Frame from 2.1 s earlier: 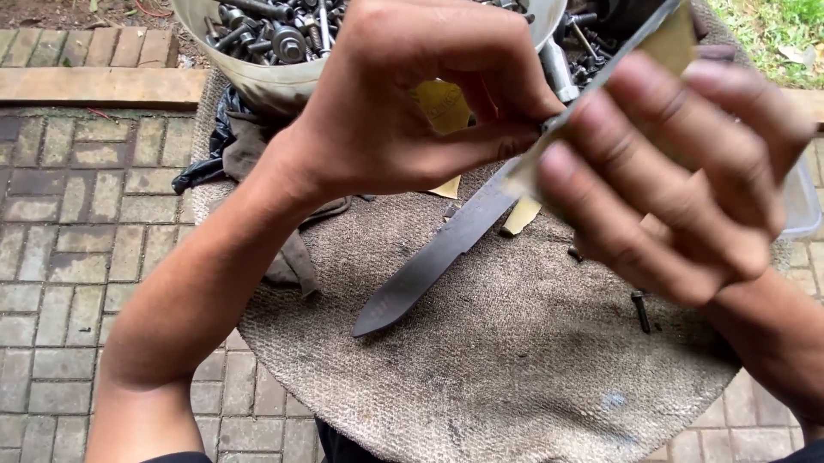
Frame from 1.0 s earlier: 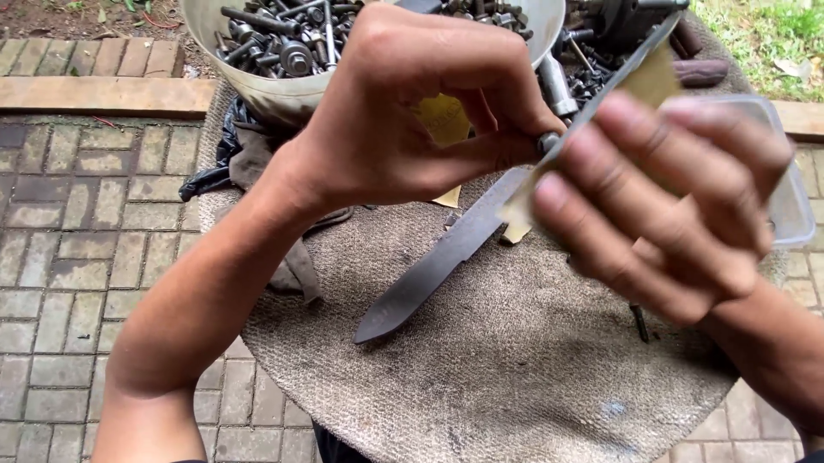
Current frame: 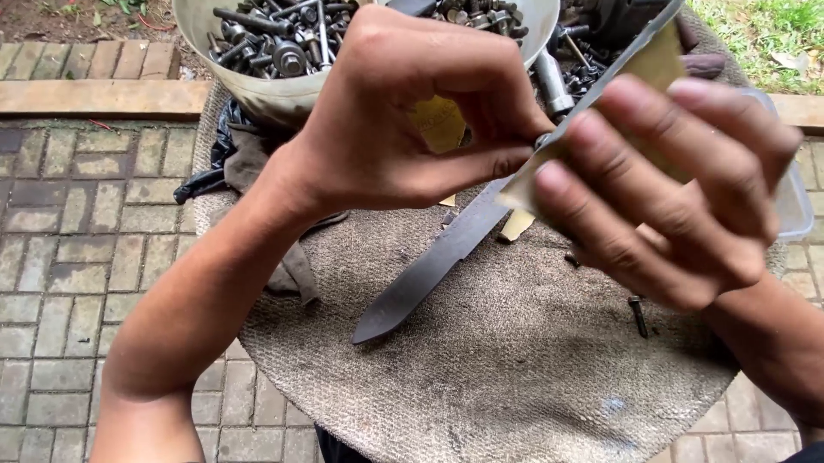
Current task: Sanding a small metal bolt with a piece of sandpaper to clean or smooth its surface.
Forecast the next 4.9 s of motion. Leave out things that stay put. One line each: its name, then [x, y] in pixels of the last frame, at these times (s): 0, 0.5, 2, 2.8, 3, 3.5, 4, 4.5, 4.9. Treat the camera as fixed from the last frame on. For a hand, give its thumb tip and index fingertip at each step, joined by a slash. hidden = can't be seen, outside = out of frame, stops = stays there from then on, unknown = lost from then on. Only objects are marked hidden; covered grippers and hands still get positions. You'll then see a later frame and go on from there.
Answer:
small metal bolt: [543, 140] hidden [557, 127] [556, 109] [558, 100] [556, 110] [553, 110] [545, 117] [546, 121]
folded yellow-backed sandpaper: [608, 118] [581, 128] [653, 89] [618, 109] [615, 104] [616, 109] [609, 112] [595, 120] [599, 119]
left hand: [557, 144]/[528, 141] [552, 145]/[526, 149] [564, 150]/[548, 131] [547, 112]/[554, 96] [550, 102]/[565, 75] [549, 107]/[551, 89] [555, 107]/[558, 95] [553, 102]/[553, 105] [555, 94]/[552, 107]
right hand: [552, 186]/[546, 172] [533, 209]/[515, 196] [645, 102]/[642, 52] [611, 191]/[591, 123] [606, 182]/[590, 126] [605, 198]/[590, 132] [602, 194]/[585, 135] [596, 224]/[558, 154] [585, 195]/[554, 153]

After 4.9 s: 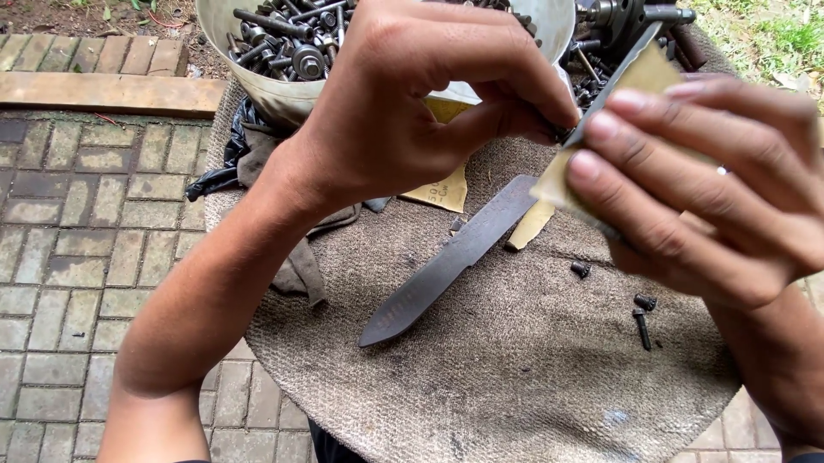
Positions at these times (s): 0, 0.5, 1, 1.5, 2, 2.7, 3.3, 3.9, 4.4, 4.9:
small metal bolt: [561, 134] [556, 137] [558, 144] [565, 142] [559, 148] [556, 145] [570, 139] [587, 114] [574, 109] [578, 111]
folded yellow-backed sandpaper: [613, 134] [595, 148] [592, 159] [628, 143] [602, 150] [614, 141] [642, 111] [625, 135] [615, 125] [619, 124]
left hand: [570, 108]/[568, 120] [551, 106]/[563, 123] [557, 106]/[563, 127] [561, 114]/[568, 127] [554, 115]/[562, 133] [559, 123]/[564, 126] [568, 134]/[569, 122] [575, 134]/[595, 84] [574, 127]/[575, 91] [576, 134]/[573, 95]
right hand: [597, 207]/[566, 165] [578, 214]/[547, 182] [600, 235]/[550, 196] [619, 269]/[590, 183] [589, 200]/[566, 167] [594, 215]/[540, 212] [620, 230]/[603, 153] [597, 240]/[588, 168] [589, 228]/[568, 162] [596, 233]/[573, 159]

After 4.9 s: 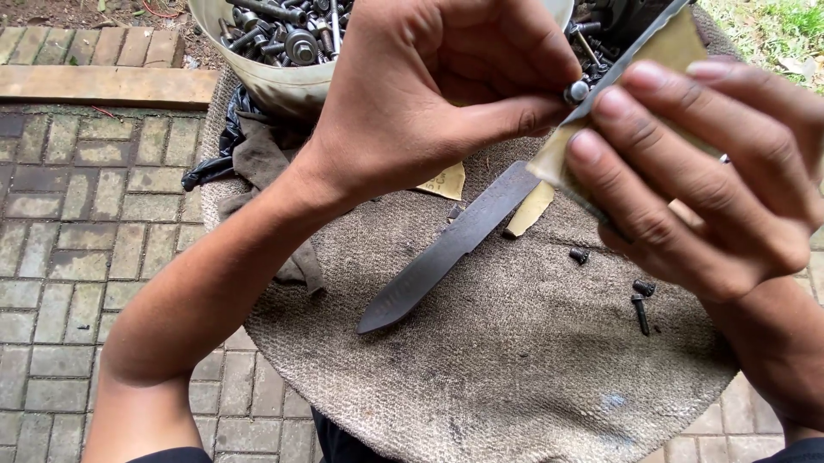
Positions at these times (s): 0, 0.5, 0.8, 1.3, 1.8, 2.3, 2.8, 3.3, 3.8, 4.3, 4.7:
folded yellow-backed sandpaper: [618, 105] [623, 109] [625, 107] [620, 109] [631, 105] [627, 99] [623, 107] [617, 106] [610, 121] [609, 129] [633, 96]
left hand: [574, 117]/[571, 75] [575, 122]/[568, 84] [580, 118]/[568, 84] [574, 114]/[571, 81] [580, 110]/[582, 77] [579, 114]/[576, 77] [583, 120]/[581, 80] [573, 109]/[589, 72] [565, 103]/[584, 76] [537, 94]/[594, 86] [518, 92]/[598, 71]
right hand: [594, 218]/[572, 143] [578, 179]/[570, 150] [595, 189]/[580, 143] [582, 189]/[571, 146] [594, 200]/[583, 137] [591, 190]/[574, 139] [586, 180]/[568, 148] [579, 166]/[563, 147] [551, 172]/[543, 172] [560, 178]/[539, 182] [603, 162]/[578, 139]

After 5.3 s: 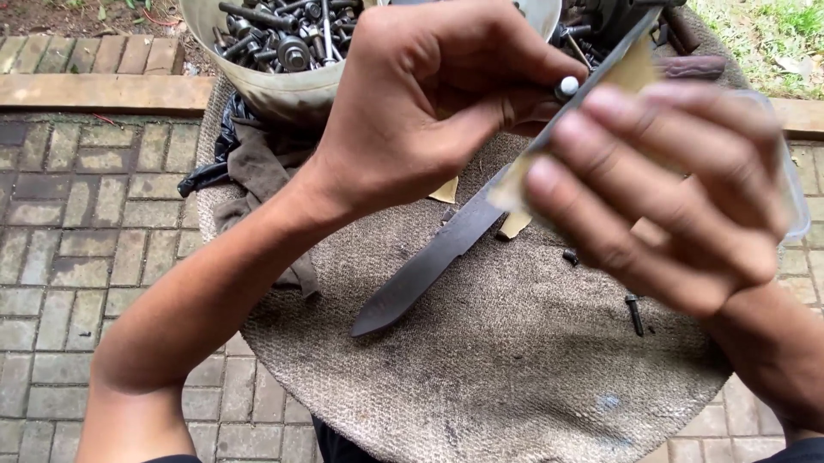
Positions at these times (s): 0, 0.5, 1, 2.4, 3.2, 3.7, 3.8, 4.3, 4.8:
small metal bolt: [566, 87] [566, 93] [573, 102] [571, 106] [572, 103] [576, 110] [578, 112] [581, 108] [585, 106]
folded yellow-backed sandpaper: [590, 118] [602, 107] [620, 94] [597, 131] [616, 109] [616, 115] [617, 116] [621, 111] [625, 106]
left hand: [524, 100]/[568, 78] [511, 100]/[570, 86] [538, 113]/[575, 98] [566, 120]/[576, 103] [573, 128]/[562, 91] [577, 132]/[558, 104] [581, 135]/[561, 107] [578, 131]/[568, 107] [579, 127]/[581, 107]
right hand: [538, 179]/[529, 172] [557, 160]/[545, 155] [591, 188]/[568, 140] [551, 179]/[538, 171] [585, 226]/[577, 150] [577, 212]/[571, 156] [583, 216]/[573, 158] [584, 230]/[579, 154] [577, 187]/[580, 145]

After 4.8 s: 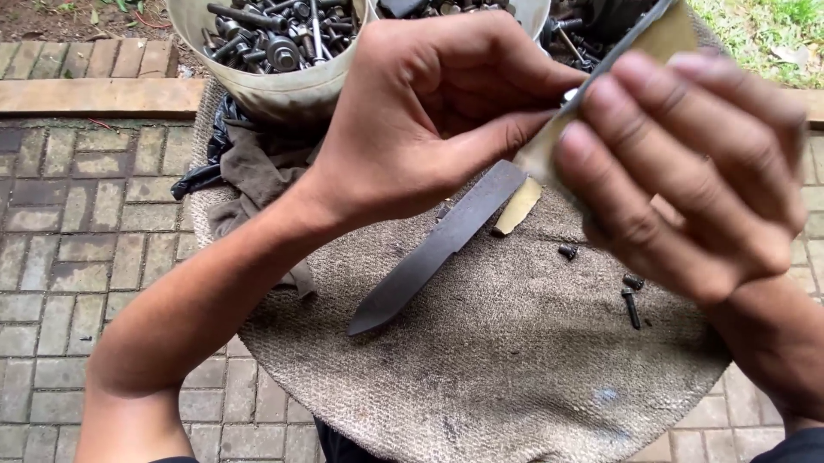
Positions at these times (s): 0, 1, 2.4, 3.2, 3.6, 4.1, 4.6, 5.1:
small metal bolt: [569, 96] [569, 89] [567, 75] [547, 58] [539, 47] [559, 90] [568, 94] [578, 86]
folded yellow-backed sandpaper: [610, 95] [614, 77] hidden [587, 73] [605, 78] [584, 103] [606, 90] [656, 47]
left hand: [564, 119]/[565, 98] [558, 111]/[584, 76] [565, 98]/[599, 52] [550, 77]/[565, 28] [543, 74]/[553, 37] [549, 104]/[574, 81] [544, 109]/[584, 81] [575, 114]/[576, 78]
right hand: [565, 179]/[566, 137] [562, 146]/[564, 126] unknown

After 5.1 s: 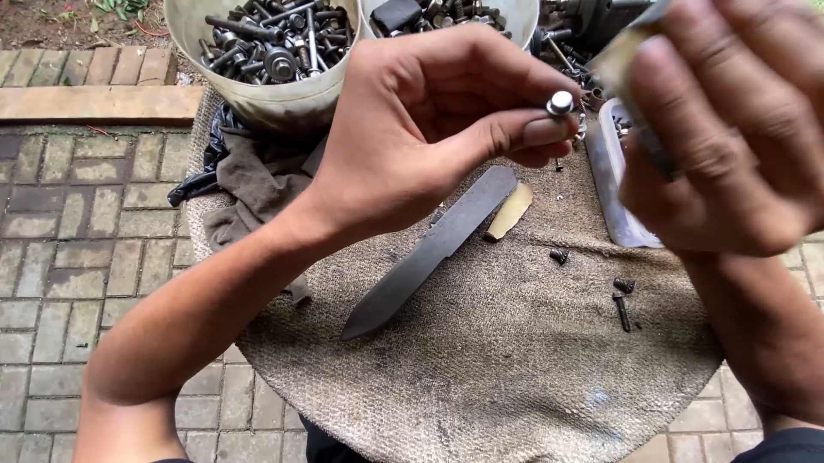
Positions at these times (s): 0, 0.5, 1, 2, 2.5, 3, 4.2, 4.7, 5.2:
small metal bolt: [560, 103] [559, 95] [557, 98] [561, 107] [560, 101] [558, 98] [553, 94] [549, 89] [552, 82]
folded yellow-backed sandpaper: [633, 67] [591, 120] [584, 123] [598, 112] [596, 110] [594, 108] [597, 103] [579, 108] hidden
left hand: [557, 130]/[558, 95] [553, 116]/[558, 80] [550, 120]/[555, 85] [558, 127]/[555, 93] [556, 125]/[550, 87] [557, 123]/[549, 86] [555, 120]/[548, 84] [555, 117]/[547, 81] [560, 121]/[557, 66]
right hand: [636, 139]/[635, 71] [546, 179]/[550, 155] [536, 185]/[538, 164] [563, 210]/[549, 161] [560, 191]/[549, 159] [566, 198]/[546, 156] [568, 210]/[554, 140] [607, 166]/[585, 102] unknown

